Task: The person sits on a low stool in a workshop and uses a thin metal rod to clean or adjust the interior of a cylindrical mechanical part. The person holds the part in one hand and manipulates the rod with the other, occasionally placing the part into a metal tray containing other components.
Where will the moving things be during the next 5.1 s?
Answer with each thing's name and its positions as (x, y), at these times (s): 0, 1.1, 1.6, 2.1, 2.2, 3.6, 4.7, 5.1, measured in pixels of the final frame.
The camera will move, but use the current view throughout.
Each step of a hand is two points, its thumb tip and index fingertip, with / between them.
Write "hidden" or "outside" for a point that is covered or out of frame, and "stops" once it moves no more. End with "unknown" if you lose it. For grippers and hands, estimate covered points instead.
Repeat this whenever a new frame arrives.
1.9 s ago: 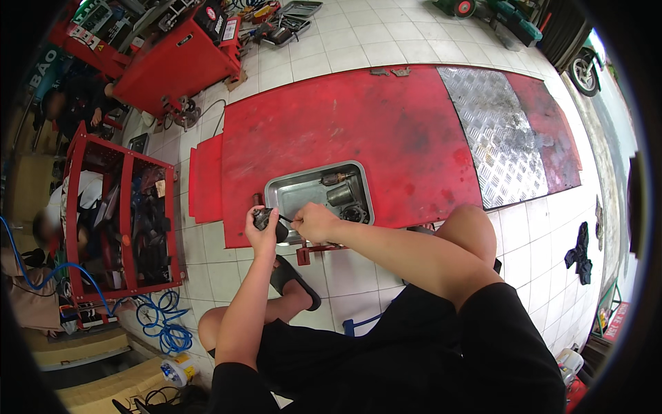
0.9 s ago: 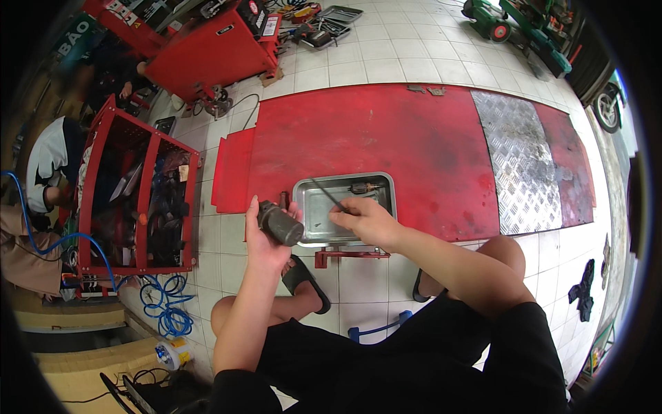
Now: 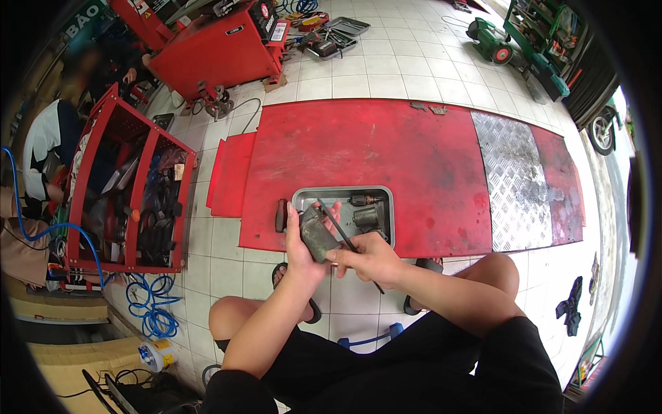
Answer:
dark cylindrical starter motor: (318, 237) (308, 236) (308, 238) (313, 239) (314, 237) (304, 233) stops
long thin metal rod: (350, 244) (344, 247) (344, 248) (349, 253) (346, 239) (352, 260) stops
left hand: (283, 207)/(320, 204) (282, 207)/(303, 204) (282, 208)/(302, 206) (289, 212)/(302, 207) (289, 212)/(300, 208) (281, 202)/(302, 202) stops
right hand: (335, 253)/(340, 260) (349, 254)/(338, 259) (348, 255)/(337, 260) (350, 252)/(342, 260) (352, 244)/(349, 245) (363, 279)/(351, 281) stops

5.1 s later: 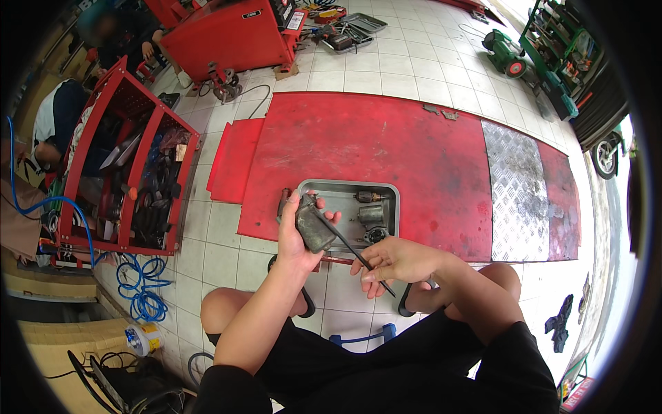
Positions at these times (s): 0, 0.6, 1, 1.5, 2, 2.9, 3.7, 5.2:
dark cylindrical starter motor: (313, 226) (320, 229) (324, 231) (323, 232) (324, 232) (324, 233) (326, 234) (339, 235)
long thin metal rod: (355, 254) (363, 258) (357, 265) (355, 268) (357, 268) (356, 272) (356, 270) (363, 268)
left hand: (291, 192)/(313, 196) (304, 194)/(320, 199) (312, 198)/(325, 203) (313, 198)/(327, 203) (314, 197)/(328, 204) (315, 198)/(332, 205) (320, 200)/(334, 208) (330, 198)/(345, 211)
right hand: (366, 277)/(357, 276) (369, 282)/(362, 273) (360, 273)/(349, 265) (357, 283)/(346, 274) (359, 280)/(344, 265) (358, 276)/(346, 268) (357, 273)/(348, 271) (367, 278)/(357, 268)

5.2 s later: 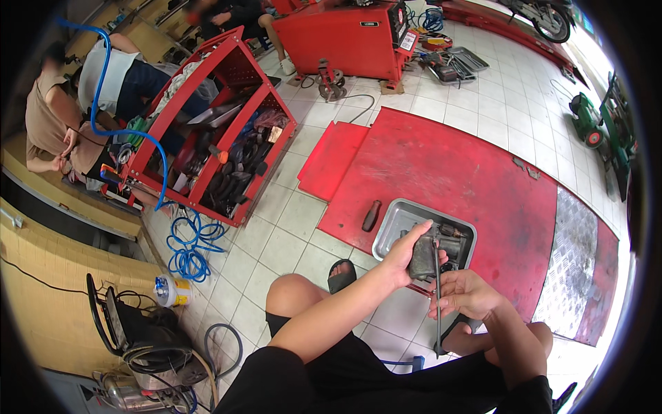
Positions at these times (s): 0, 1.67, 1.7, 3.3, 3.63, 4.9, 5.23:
dark cylindrical starter motor: (423, 257) (415, 253) (416, 253) (381, 218) (372, 213) (448, 239) (414, 253)
long thin metal rod: (438, 292) (434, 294) (435, 293) (435, 258) (411, 257) (464, 233) (437, 246)
left hand: (427, 221)/(433, 237) (418, 217)/(425, 231) (418, 217)/(425, 230) (368, 186)/(379, 198) (353, 177)/(367, 191) (420, 209)/(438, 222) (404, 211)/(420, 230)
right hand: (440, 302)/(430, 291) (432, 287)/(430, 287) (432, 285)/(430, 287) (418, 249)/(421, 253) (397, 249)/(402, 254) (439, 262)/(449, 256) (428, 275)/(448, 248)

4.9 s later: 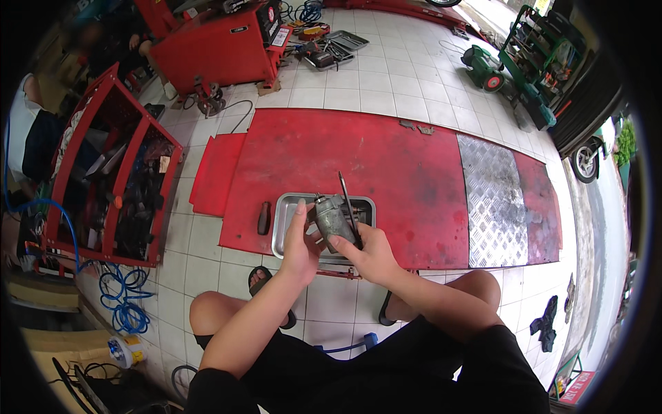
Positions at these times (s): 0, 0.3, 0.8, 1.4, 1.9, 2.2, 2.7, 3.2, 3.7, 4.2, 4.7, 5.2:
dark cylindrical starter motor: (334, 221) (306, 245) (294, 242) (298, 242) (295, 239) (308, 247) (311, 252) (310, 252) (309, 251) (309, 250) (306, 246) (305, 245)
long thin metal rod: (350, 210) (321, 232) (316, 251) (319, 255) (324, 262) (333, 274) (333, 286) (329, 290) (328, 290) (334, 288) stops
left hand: (292, 202)/(320, 208) (282, 208)/(305, 221) (268, 205)/(291, 221) (270, 209)/(289, 219) (275, 205)/(285, 216) (297, 212)/(299, 226) (305, 215)/(308, 228) (303, 214)/(309, 228) (300, 213)/(309, 229) (297, 211)/(307, 230) (294, 209)/(303, 225) (293, 208)/(301, 224)
right hand: (331, 246)/(344, 237) (321, 263)/(335, 230) (335, 262)/(337, 263) (330, 264)/(326, 270) (326, 273)/(331, 277) (331, 291)/(339, 287) (329, 303)/(327, 294) (331, 307)/(322, 299) (331, 301)/(316, 295) (336, 300)/(317, 297) (338, 297)/(323, 293) (338, 296)/(323, 291)

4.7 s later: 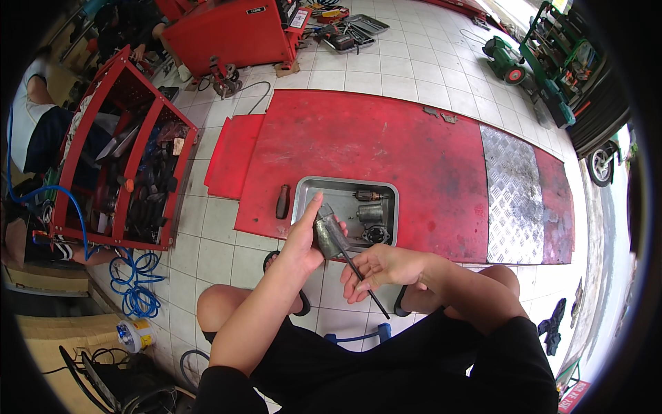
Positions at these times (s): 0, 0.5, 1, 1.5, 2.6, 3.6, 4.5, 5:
long thin metal rod: (359, 274) (359, 274) (364, 287) (366, 284) (362, 275) (360, 275) (358, 278) (358, 271)
left hand: (318, 193)/(327, 211) (317, 192)/(325, 209) (323, 200)/(330, 215) (323, 195)/(332, 212) (322, 192)/(333, 211) (320, 192)/(332, 209) (319, 190)/(331, 210) (308, 185)/(322, 204)
right hand: (361, 288)/(345, 282) (361, 286)/(345, 280) (360, 286)/(339, 280) (354, 290)/(359, 285) (360, 285)/(348, 276) (356, 286)/(345, 279) (356, 290)/(350, 285) (355, 284)/(353, 281)

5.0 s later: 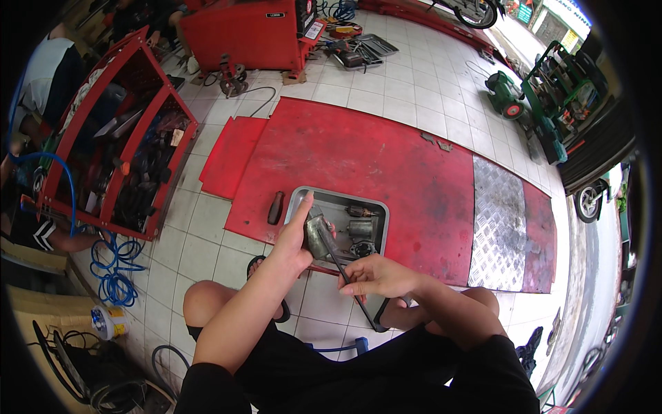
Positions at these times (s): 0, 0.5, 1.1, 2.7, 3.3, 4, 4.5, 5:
dark cylindrical starter motor: (318, 236) (289, 216) (258, 198) (261, 191) (310, 224) (318, 227) (267, 209) (304, 237)
long thin metal rod: (348, 280) (395, 217) (337, 247) (330, 205) (380, 204) (399, 247) (403, 233) (415, 256)
left hand: (307, 193)/(318, 213) (267, 181)/(279, 193) (226, 162)/(247, 178) (262, 173)/(264, 167) (330, 233)/(315, 194) (320, 221)/(314, 193) (225, 192)/(271, 176) (276, 206)/(315, 205)
right hand: (344, 293)/(340, 290) (393, 225)/(388, 228) (351, 253)/(352, 250) (335, 233)/(340, 229) (383, 224)/(374, 213) (397, 233)/(382, 221) (401, 238)/(375, 248) (389, 257)/(391, 249)

